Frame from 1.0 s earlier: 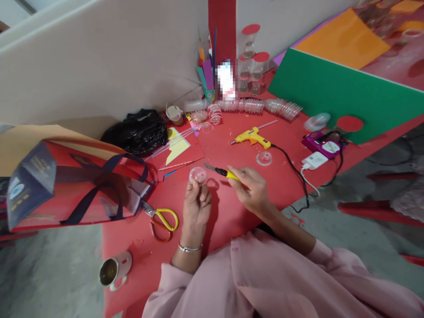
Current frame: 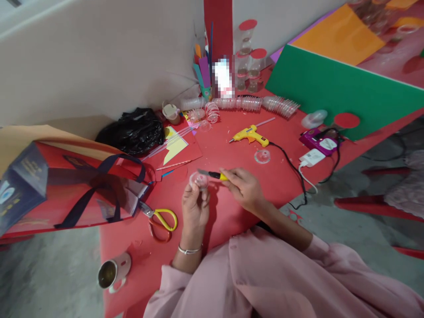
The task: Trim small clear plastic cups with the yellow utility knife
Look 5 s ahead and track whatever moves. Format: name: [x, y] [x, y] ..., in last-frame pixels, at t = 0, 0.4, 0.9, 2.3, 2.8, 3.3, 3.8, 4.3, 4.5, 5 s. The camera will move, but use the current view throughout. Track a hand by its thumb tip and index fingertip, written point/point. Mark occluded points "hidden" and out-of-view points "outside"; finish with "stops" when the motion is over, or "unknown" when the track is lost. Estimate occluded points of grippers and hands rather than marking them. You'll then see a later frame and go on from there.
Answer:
yellow utility knife: [220, 176] [225, 174] [223, 182] [226, 176] [226, 174] [227, 177] [229, 176] [228, 177] [224, 185] [221, 186]
left hand: [197, 184]/[199, 185] [197, 183]/[199, 186] [193, 183]/[196, 186] [198, 184]/[200, 187] [199, 185]/[202, 188] [200, 188]/[201, 190] stops
right hand: [227, 182]/[221, 170] [230, 182]/[224, 170] [231, 185]/[224, 174] [230, 181]/[225, 170] [231, 177]/[224, 172] [231, 178]/[225, 183] [229, 183]/[226, 181] [230, 182]/[232, 186] [228, 185]/[229, 186] [225, 186]/[227, 185]

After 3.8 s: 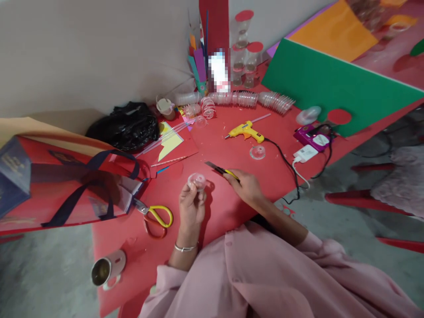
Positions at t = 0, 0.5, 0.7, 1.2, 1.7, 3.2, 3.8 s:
small clear plastic cup piece: [197, 181] [198, 181] [198, 180] [196, 180] [194, 184] [191, 174] [191, 176]
yellow utility knife: [224, 171] [223, 172] [219, 180] [216, 181] [219, 175] [223, 178] [219, 171]

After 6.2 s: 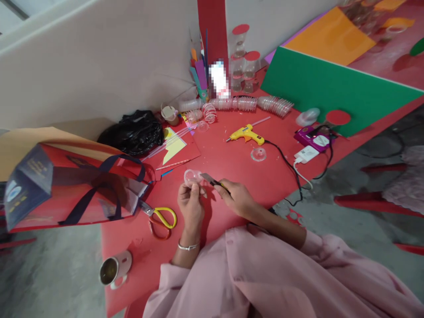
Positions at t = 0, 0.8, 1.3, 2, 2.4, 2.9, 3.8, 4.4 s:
right hand: [215, 188]/[218, 193] [217, 186]/[220, 190] [215, 187]/[218, 192] [219, 183]/[222, 185] [215, 188]/[219, 192] [215, 190]/[219, 193] [217, 188]/[222, 188] [216, 190]/[221, 192]

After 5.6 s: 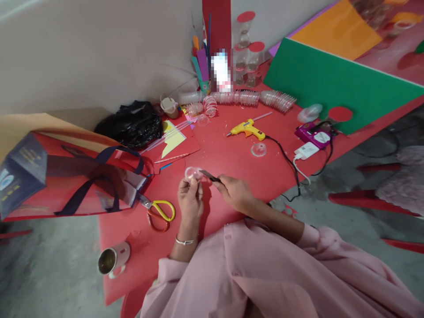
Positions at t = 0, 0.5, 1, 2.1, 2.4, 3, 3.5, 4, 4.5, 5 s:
small clear plastic cup piece: [193, 173] [196, 172] [197, 174] [199, 176] [198, 177] [197, 176] [216, 189] [197, 174] stops
yellow utility knife: [217, 180] [219, 179] [219, 181] [221, 179] [222, 177] [220, 181] [227, 170] [222, 178] [224, 172] [223, 172]
left hand: [196, 179]/[194, 183] [196, 178]/[195, 182] [202, 179]/[197, 184] [202, 180]/[197, 186] [202, 182]/[197, 186] [203, 181]/[199, 185] [213, 195]/[206, 196] [199, 178]/[197, 182] stops
right hand: [216, 182]/[219, 185] [218, 183]/[216, 178] [216, 184]/[217, 185] [217, 181]/[221, 184] [217, 178]/[222, 180] [215, 182]/[219, 189] [226, 170]/[231, 172] [218, 178]/[222, 183] [221, 172]/[225, 178] [218, 173]/[222, 178]

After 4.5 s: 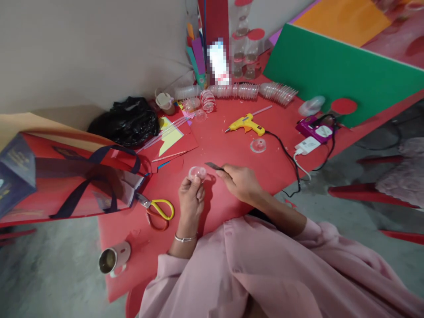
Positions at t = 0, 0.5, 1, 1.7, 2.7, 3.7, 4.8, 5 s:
small clear plastic cup piece: [197, 173] [194, 172] [195, 173] [206, 176] [209, 157] [192, 163] stops
yellow utility knife: [222, 170] [221, 169] [218, 172] [224, 174] [224, 158] [216, 168] [217, 163] [217, 163]
left hand: [200, 177]/[196, 183] [197, 177]/[194, 183] [198, 177]/[196, 182] [206, 184]/[206, 182] [212, 160]/[208, 167] [195, 166]/[197, 168] [194, 166]/[194, 172] [193, 165]/[194, 171]
right hand: [219, 170]/[223, 175] [216, 170]/[221, 176] [216, 172]/[219, 176] [208, 182]/[213, 177] [227, 158]/[227, 161] [215, 168]/[217, 173] [216, 164]/[218, 167] [215, 163]/[217, 167]

